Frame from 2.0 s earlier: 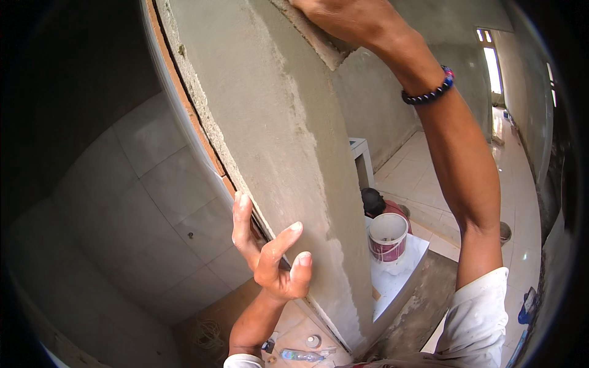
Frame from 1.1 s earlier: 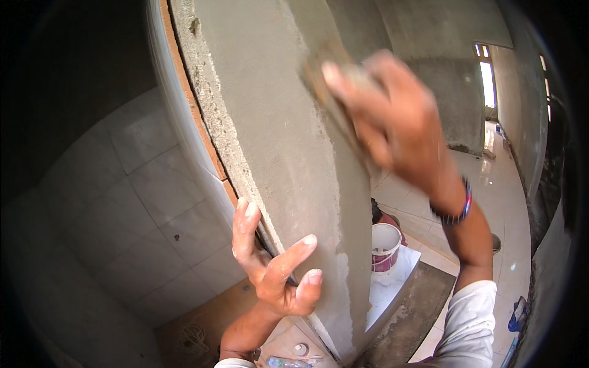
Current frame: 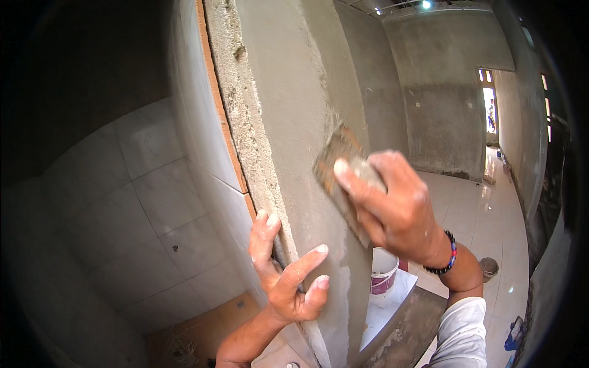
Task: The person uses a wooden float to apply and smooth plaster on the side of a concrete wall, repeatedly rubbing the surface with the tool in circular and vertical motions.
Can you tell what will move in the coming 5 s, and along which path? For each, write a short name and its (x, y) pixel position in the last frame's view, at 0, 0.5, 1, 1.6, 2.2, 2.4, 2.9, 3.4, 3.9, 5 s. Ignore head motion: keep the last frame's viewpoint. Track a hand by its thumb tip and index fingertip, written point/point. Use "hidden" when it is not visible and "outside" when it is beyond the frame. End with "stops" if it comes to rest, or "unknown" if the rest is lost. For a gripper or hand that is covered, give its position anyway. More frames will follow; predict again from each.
wooden plastering float: (348, 184) outside (359, 243) outside (350, 112) (354, 248) (319, 28) (339, 94) (421, 222) (393, 240)
left hand: (321, 278)/(320, 252) (332, 278)/(331, 252) (326, 274)/(326, 250) (331, 279)/(333, 255) (326, 277)/(322, 253) (323, 276)/(320, 252) (309, 283)/(304, 259) (309, 261)/(270, 203) (345, 201)/(341, 127) (330, 188)/(312, 117)
right hand: (359, 179)/(339, 149) outside (368, 256)/(353, 232) outside (354, 98)/(339, 66) (360, 262)/(345, 236) outside (345, 112)/(329, 74) (429, 231)/(416, 209) (392, 233)/(374, 235)

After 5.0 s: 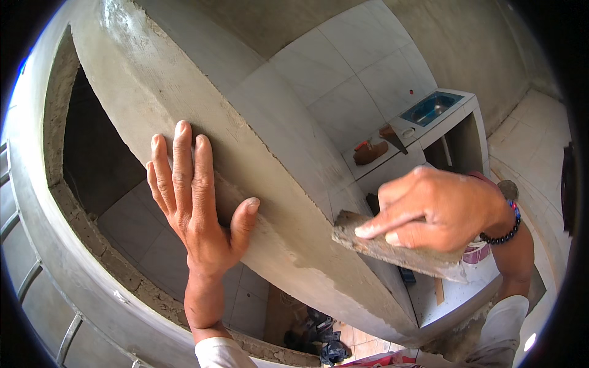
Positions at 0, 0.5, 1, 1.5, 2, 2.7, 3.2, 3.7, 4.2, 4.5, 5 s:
wooden plastering float: (398, 250) (417, 296) (437, 290) (436, 286) (433, 280) (431, 253) (324, 114) (289, 73) (264, 108) (349, 235) (286, 164)
left hand: (258, 194)/(203, 136) (252, 195)/(201, 135) (276, 224)/(228, 152) (322, 242)/(314, 188) (311, 260)/(305, 221) (317, 278)/(309, 215) (260, 263)/(240, 213) (268, 257)/(258, 218) (256, 265)/(261, 221) (255, 278)/(259, 234) (294, 286)/(286, 249)
right hand: (397, 240)/(367, 236) (412, 291)/(390, 282) (446, 279)/(423, 269) (453, 270)/(423, 278) (444, 265)/(421, 268) (439, 237)/(424, 228) (348, 117)/(300, 93) (336, 80)/(271, 96) (296, 97)/(225, 81) (383, 248)/(316, 207) (309, 160)/(242, 118)

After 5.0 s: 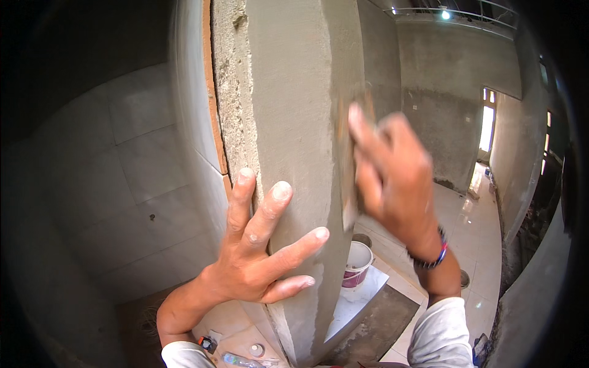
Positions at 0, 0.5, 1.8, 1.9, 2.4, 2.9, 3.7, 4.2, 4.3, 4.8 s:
wooden plastering float: (354, 161) (360, 35) outside (355, 40) (377, 7) outside outside outside outside outside
left hand: (309, 282)/(315, 238) (324, 288)/(335, 243) (334, 295)/(350, 253) (326, 286)/(338, 243) (331, 292)/(348, 253) (332, 296)/(347, 256) (331, 293)/(349, 254) (332, 285)/(347, 250) (335, 288)/(352, 254) (335, 291)/(351, 252)
right hand: (363, 164)/(351, 115) (362, 18)/outside outside outside outside outside outside outside outside outside

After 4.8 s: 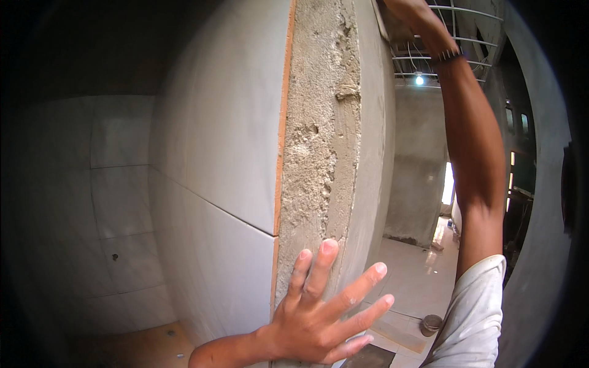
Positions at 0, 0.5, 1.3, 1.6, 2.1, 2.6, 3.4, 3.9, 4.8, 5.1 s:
wooden plastering float: (388, 20) (385, 63) (389, 79) (373, 223) (365, 186) (335, 345) (367, 252) (396, 76) (366, 212) (383, 152)
left hand: (368, 334)/(380, 299) (367, 333)/(373, 302) (354, 306)/(352, 260) (351, 296)/(356, 230) (338, 285)/(352, 228) (318, 323)/(331, 275) (305, 353)/(325, 321) (289, 332)/(310, 315) (370, 254)/(392, 181) (351, 232)/(382, 165)
right hand: outside (383, 34)/(375, 23) (400, 32)/(392, 40) (368, 240)/(373, 196) (374, 184)/(375, 153) (328, 358)/(331, 335) (363, 258)/(372, 226) (402, 48)/(391, 35) (370, 217)/(376, 177) (402, 118)/(390, 105)

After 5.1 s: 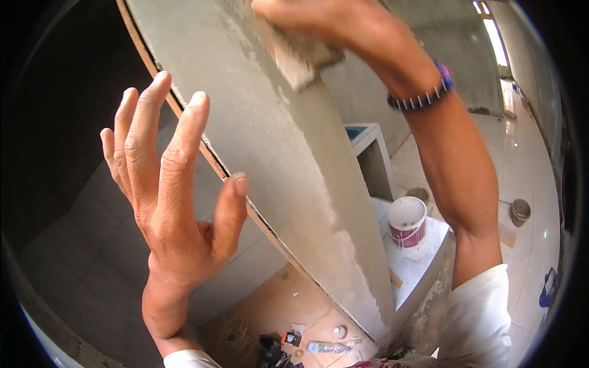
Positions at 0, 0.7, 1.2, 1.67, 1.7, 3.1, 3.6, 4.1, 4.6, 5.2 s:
wooden plastering float: (294, 44) (409, 237) (393, 172) (363, 107) (358, 102) (344, 76) outside (337, 168) (366, 226) (349, 190)
left hand: (234, 167)/(207, 99) (319, 243)/(329, 168) (320, 228)/(304, 156) (302, 161)/(263, 86) (303, 160)/(263, 86) (298, 222)/(273, 150) (312, 217)/(289, 159) (290, 192)/(272, 136) (301, 212)/(276, 142) (295, 207)/(271, 145)
right hand: (277, 2)/outside (411, 245)/(409, 218) (403, 164)/(382, 140) (368, 101)/(354, 68) (366, 94)/(350, 60) (358, 71)/(322, 26) outside (343, 167)/(303, 134) (368, 234)/(349, 204) (351, 210)/(346, 185)

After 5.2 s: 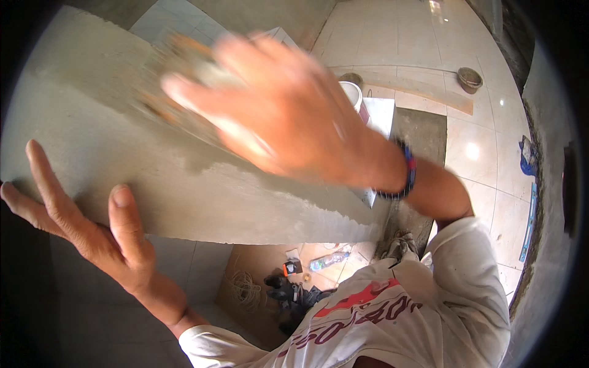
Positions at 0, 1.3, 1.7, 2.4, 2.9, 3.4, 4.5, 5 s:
wooden plastering float: (212, 101) (370, 188) (319, 185) (408, 213) (357, 240) (365, 237) (360, 239) (354, 224)
left hand: (121, 176)/(42, 136) (82, 188)/(45, 172) (72, 197)/(34, 182) unknown
right hand: (232, 124)/(200, 97) (368, 196)/(363, 176) (321, 197)/(311, 181) (407, 205)/(409, 199) (360, 230)/(361, 224) (369, 227)/(370, 223) (362, 231)/(365, 222) (358, 221)/(360, 210)

